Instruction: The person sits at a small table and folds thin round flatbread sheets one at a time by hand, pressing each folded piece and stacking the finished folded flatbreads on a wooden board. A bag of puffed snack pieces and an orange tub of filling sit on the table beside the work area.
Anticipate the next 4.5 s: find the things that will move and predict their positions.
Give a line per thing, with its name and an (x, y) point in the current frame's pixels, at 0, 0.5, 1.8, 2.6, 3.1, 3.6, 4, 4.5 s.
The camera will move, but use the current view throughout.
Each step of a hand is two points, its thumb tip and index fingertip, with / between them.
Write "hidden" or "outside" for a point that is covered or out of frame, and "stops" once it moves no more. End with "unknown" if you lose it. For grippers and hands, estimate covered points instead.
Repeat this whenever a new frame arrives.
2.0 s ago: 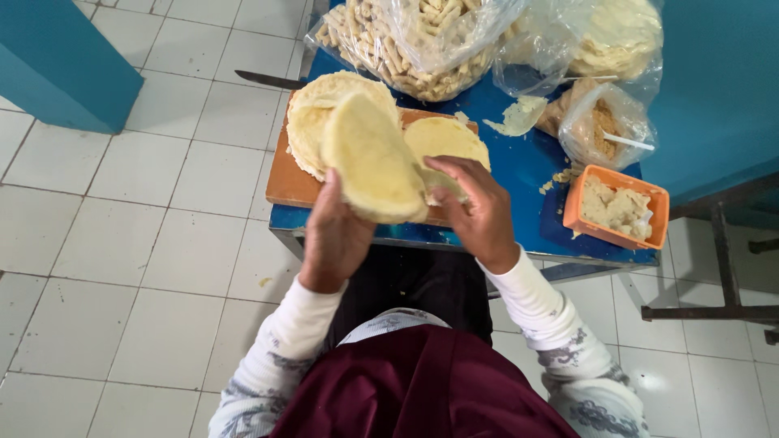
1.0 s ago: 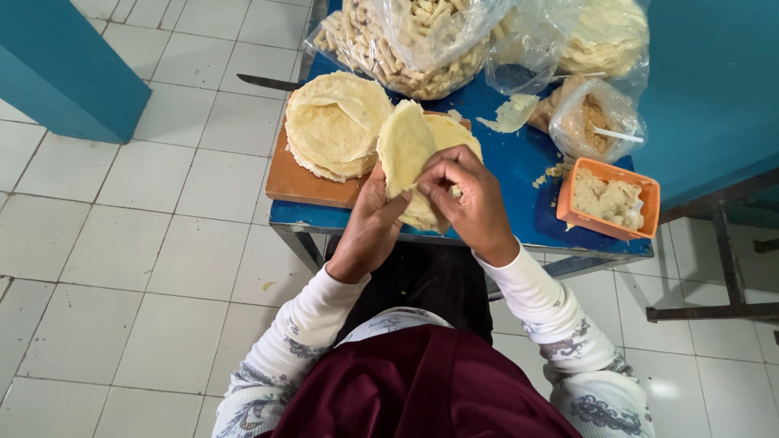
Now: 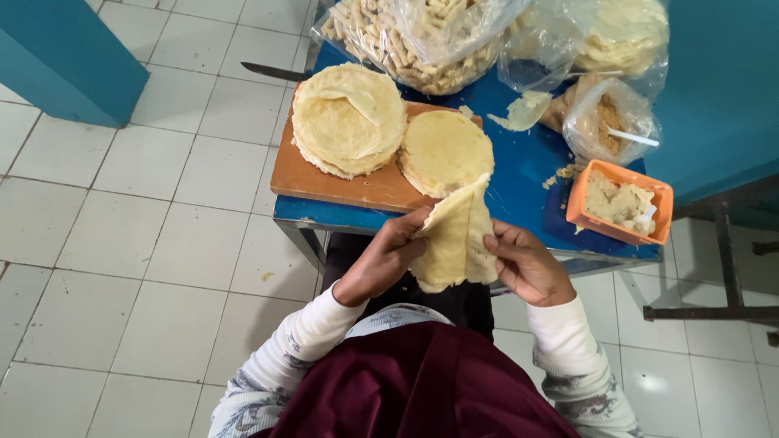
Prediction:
small bunch of thin flatbread sheets: (443, 241) (397, 247) (351, 199) (393, 186) (405, 173) (410, 194) (402, 211) (388, 243)
thin round flatbread sheet: (475, 231) (452, 243) (452, 151) stops
thin round flatbread sheet: hidden hidden hidden hidden hidden (438, 175) (440, 204) (444, 243)
left hand: (424, 250)/(453, 214) (372, 250)/(393, 204) (312, 221)/(328, 189) (389, 210)/(391, 169) (393, 192)/(400, 148) (396, 196)/(405, 157) (393, 204)/(405, 173) (364, 227)/(383, 204)
right hand: (487, 233)/(471, 215) (485, 235)/(472, 230) (432, 189)/(430, 157) (410, 210)/(400, 202) (418, 206)/(424, 201) (469, 176)/(456, 165) (452, 198)/(435, 179) (480, 230)/(465, 221)

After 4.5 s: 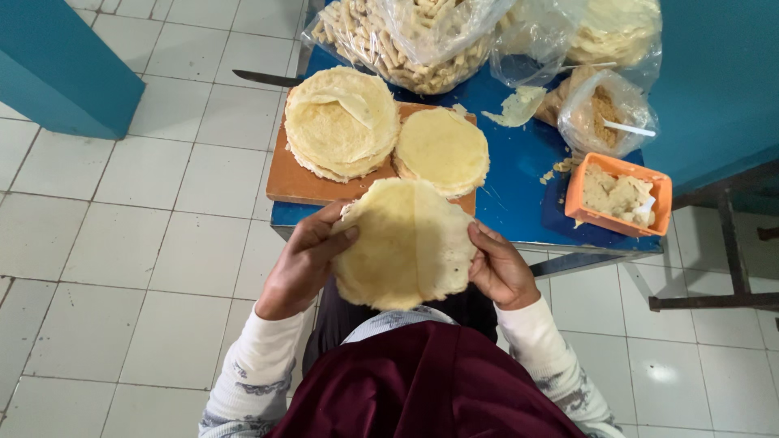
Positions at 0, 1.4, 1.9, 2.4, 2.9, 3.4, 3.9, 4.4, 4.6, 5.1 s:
small bunch of thin flatbread sheets: (385, 246) (358, 231) (364, 234) (366, 233) (370, 231) (398, 222) (407, 223) stops
thin round flatbread sheet: (441, 243) (442, 150) (443, 152) (440, 154) (438, 149) stops
left hand: (358, 231)/(376, 207) (315, 230)/(335, 206) (321, 229)/(342, 208) (320, 228)/(344, 206) (334, 231)/(350, 208) (390, 225)/(389, 209) (405, 228)/(400, 207) (414, 232)/(406, 224) (413, 236)/(407, 230) (413, 239)/(407, 236)
right hand: (477, 228)/(462, 219) (444, 191)/(426, 170) (437, 174)/(403, 155) (476, 169)/(489, 161) (475, 156)/(487, 143) (407, 238)/(415, 230) (429, 231)/(423, 231) (430, 228)/(422, 229) (428, 230)/(424, 230) (424, 234)/(421, 237)

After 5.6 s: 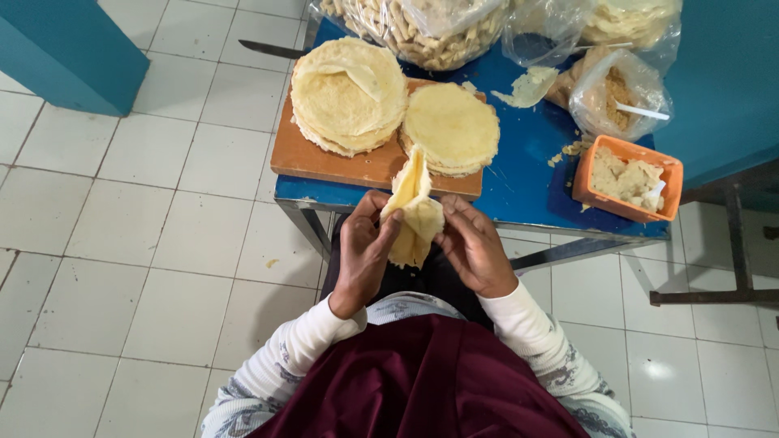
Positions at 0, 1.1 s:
left hand: (400, 210)/(398, 210) (391, 205)/(394, 189)
right hand: (450, 208)/(438, 205) (439, 190)/(439, 175)

